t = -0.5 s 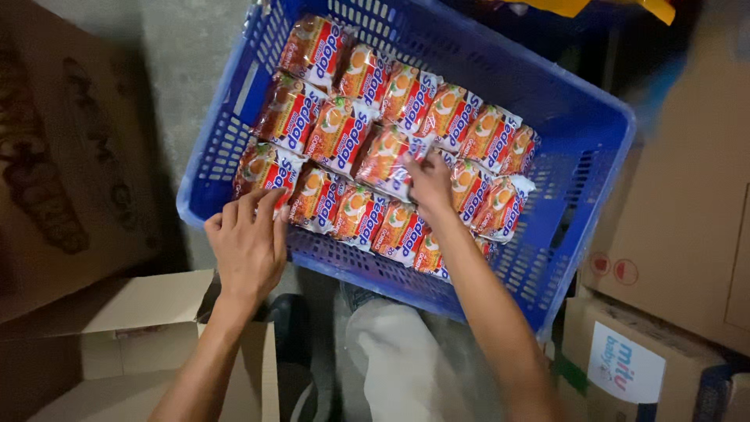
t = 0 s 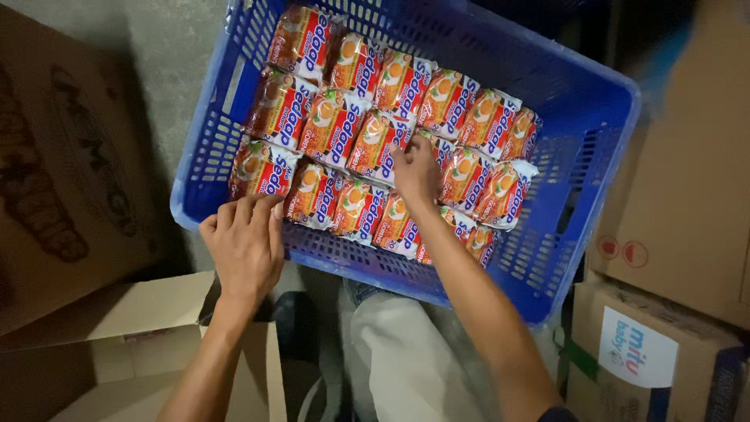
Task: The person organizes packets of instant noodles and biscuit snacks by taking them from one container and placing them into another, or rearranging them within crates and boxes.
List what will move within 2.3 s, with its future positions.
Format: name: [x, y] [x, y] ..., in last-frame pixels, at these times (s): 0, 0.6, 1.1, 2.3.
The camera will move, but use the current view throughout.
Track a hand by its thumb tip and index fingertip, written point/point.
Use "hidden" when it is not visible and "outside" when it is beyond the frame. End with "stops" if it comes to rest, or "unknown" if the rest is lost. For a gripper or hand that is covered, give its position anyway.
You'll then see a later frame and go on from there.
red and white Sedaap noodle packet: [380, 147] [414, 176] stops
left hand: [280, 207]/[282, 200] [262, 229]/[266, 219] [241, 319]/[246, 302] [176, 320]/[132, 313]
right hand: [388, 145]/[407, 142] [376, 169]/[385, 158] [440, 221]/[437, 217] [421, 225]/[417, 222]

